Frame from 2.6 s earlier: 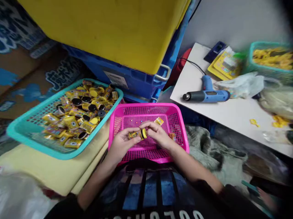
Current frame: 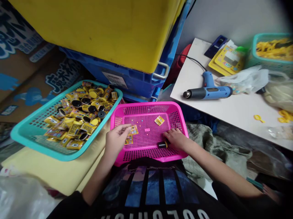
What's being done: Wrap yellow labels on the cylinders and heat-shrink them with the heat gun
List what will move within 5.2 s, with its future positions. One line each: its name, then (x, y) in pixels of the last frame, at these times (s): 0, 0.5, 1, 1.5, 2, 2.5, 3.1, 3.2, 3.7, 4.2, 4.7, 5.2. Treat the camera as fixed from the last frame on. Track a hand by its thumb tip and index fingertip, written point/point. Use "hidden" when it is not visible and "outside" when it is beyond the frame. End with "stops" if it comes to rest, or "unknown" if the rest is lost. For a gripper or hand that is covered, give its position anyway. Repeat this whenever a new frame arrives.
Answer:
black cylinder with yellow cap: (162, 145) (155, 133) (148, 136) (146, 131) (147, 131) (145, 132) (141, 135) (141, 136) (141, 137) (141, 136) (141, 139) (138, 136)
yellow label sleeve: (133, 130) (129, 128) (132, 130) (135, 135) (138, 135) (137, 133) (135, 136) (136, 136) (137, 139) (137, 138) (138, 141) (134, 137)
left hand: (130, 128)/(131, 125) (128, 128)/(128, 125) (130, 129)/(130, 128) (135, 132)/(134, 130) (140, 133)/(138, 129) (140, 132)/(138, 127) (143, 138)/(139, 131) (143, 139)/(139, 132) (138, 141)/(138, 131) (135, 140)/(138, 131) (138, 142)/(137, 133) (139, 141)/(136, 133)
right hand: (165, 143)/(164, 136) (151, 140)/(150, 132) (148, 141)/(147, 135) (148, 136)/(148, 127) (148, 133)/(146, 127) (146, 130)/(145, 129) (144, 139)/(139, 129) (145, 141)/(138, 131) (148, 137)/(141, 128) (147, 140)/(143, 128) (148, 140)/(142, 131) (144, 141)/(138, 130)

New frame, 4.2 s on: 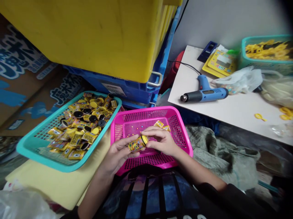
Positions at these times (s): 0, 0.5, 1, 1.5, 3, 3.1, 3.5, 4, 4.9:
black cylinder with yellow cap: (139, 143) (140, 146) (137, 143) (140, 148) (63, 144) stops
black cylinder with yellow cap: hidden hidden hidden hidden (159, 149) (158, 148) (151, 136) (149, 140) (151, 133)
yellow label sleeve: (129, 148) (129, 148) (129, 148) (129, 148) (129, 148) (129, 148) (132, 148) (137, 148) (135, 139)
left hand: (134, 147)/(137, 137) (137, 149)/(136, 140) (137, 147)/(135, 140) (145, 153)/(144, 143) unknown
right hand: (146, 147)/(141, 135) (147, 146)/(141, 137) (143, 148)/(137, 137) (147, 147)/(134, 137) (157, 152)/(157, 148) (157, 153)/(155, 147) (149, 143)/(148, 134) (140, 143)/(142, 142) (152, 126)/(147, 130)

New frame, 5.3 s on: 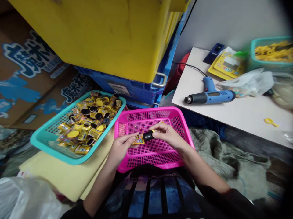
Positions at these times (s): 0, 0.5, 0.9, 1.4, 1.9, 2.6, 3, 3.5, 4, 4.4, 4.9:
black cylinder with yellow cap: (148, 136) (144, 135) (142, 139) (143, 141) (147, 141) (147, 138) (145, 138) (138, 140) (63, 128) stops
yellow label sleeve: (138, 139) (139, 136) (137, 140) (139, 142) (144, 144) (144, 141) (141, 139) (134, 141) hidden hidden hidden
left hand: (137, 137)/(138, 133) (141, 138)/(140, 132) (145, 142)/(143, 135) (147, 145)/(145, 137) (141, 146)/(146, 139) (141, 143)/(145, 139) (150, 141)/(147, 132) (139, 144)/(137, 135) (123, 141)/(122, 132) (121, 141)/(127, 132) (120, 141)/(128, 133)
right hand: (152, 135)/(150, 130) (146, 136)/(146, 131) (148, 134)/(137, 135) (148, 136)/(139, 136) (149, 143)/(144, 130) (156, 132)/(144, 127) (150, 133)/(137, 131) (147, 136)/(137, 130) (146, 144)/(148, 141) (169, 134)/(173, 134) (148, 133)/(151, 132)

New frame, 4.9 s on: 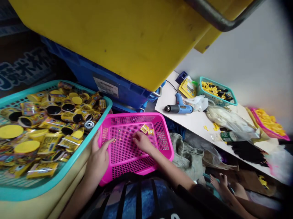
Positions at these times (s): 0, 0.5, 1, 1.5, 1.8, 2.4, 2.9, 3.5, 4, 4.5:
yellow label sleeve: (145, 129) (145, 129) (145, 129) (145, 129) (145, 129) (145, 129) (145, 129) (145, 129) (144, 130) (145, 153)
yellow label sleeve: (151, 132) (151, 132) (151, 132) (151, 132) (151, 132) (151, 132) (151, 132) (154, 130) (143, 153) hidden
left hand: (105, 149)/(115, 139) (103, 149)/(114, 139) (100, 150)/(112, 140) (101, 149)/(111, 140) (101, 150)/(111, 141) (101, 150)/(110, 140) (101, 147)/(108, 139) (105, 148)/(113, 139) stops
right hand: (133, 138)/(136, 137) (149, 148)/(152, 145) (122, 142)/(119, 132) (112, 158)/(106, 145) (136, 159)/(127, 151) (110, 160)/(106, 144) (172, 135)/(171, 130) (152, 130)/(152, 130) (145, 131)/(144, 128) (145, 153)/(145, 149)

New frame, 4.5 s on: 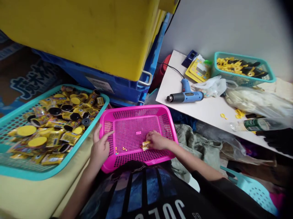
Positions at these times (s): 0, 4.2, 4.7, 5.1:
yellow label sleeve: (146, 145) (148, 126) (146, 131) (140, 127)
right hand: (145, 145)/(146, 142) (152, 127)/(152, 127) (156, 132)/(152, 130) (144, 127)/(142, 128)

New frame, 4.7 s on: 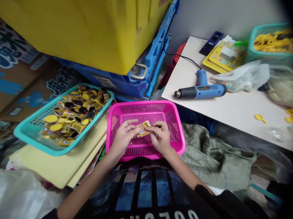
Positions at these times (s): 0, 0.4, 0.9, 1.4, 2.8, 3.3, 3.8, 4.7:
yellow label sleeve: (144, 128) (136, 124) (133, 128) (127, 130) (128, 130) (124, 130) (125, 133) (124, 139)
black cylinder with yellow cap: hidden hidden (155, 131) (151, 131) (138, 129) (135, 128) (133, 133) (127, 138)
left hand: (141, 129)/(137, 122) (134, 128)/(131, 123) (131, 125)/(131, 123) (123, 128)/(126, 126) (126, 126)/(130, 125) (131, 133)/(131, 126) (133, 138)/(132, 128) (132, 144)/(131, 136)
right hand: (150, 129)/(148, 128) (137, 123)/(139, 125) (152, 128)/(155, 127) (147, 136)/(149, 125) (137, 129)/(140, 126) (134, 133)/(136, 125) (137, 128)/(131, 122) (132, 137)/(127, 129)

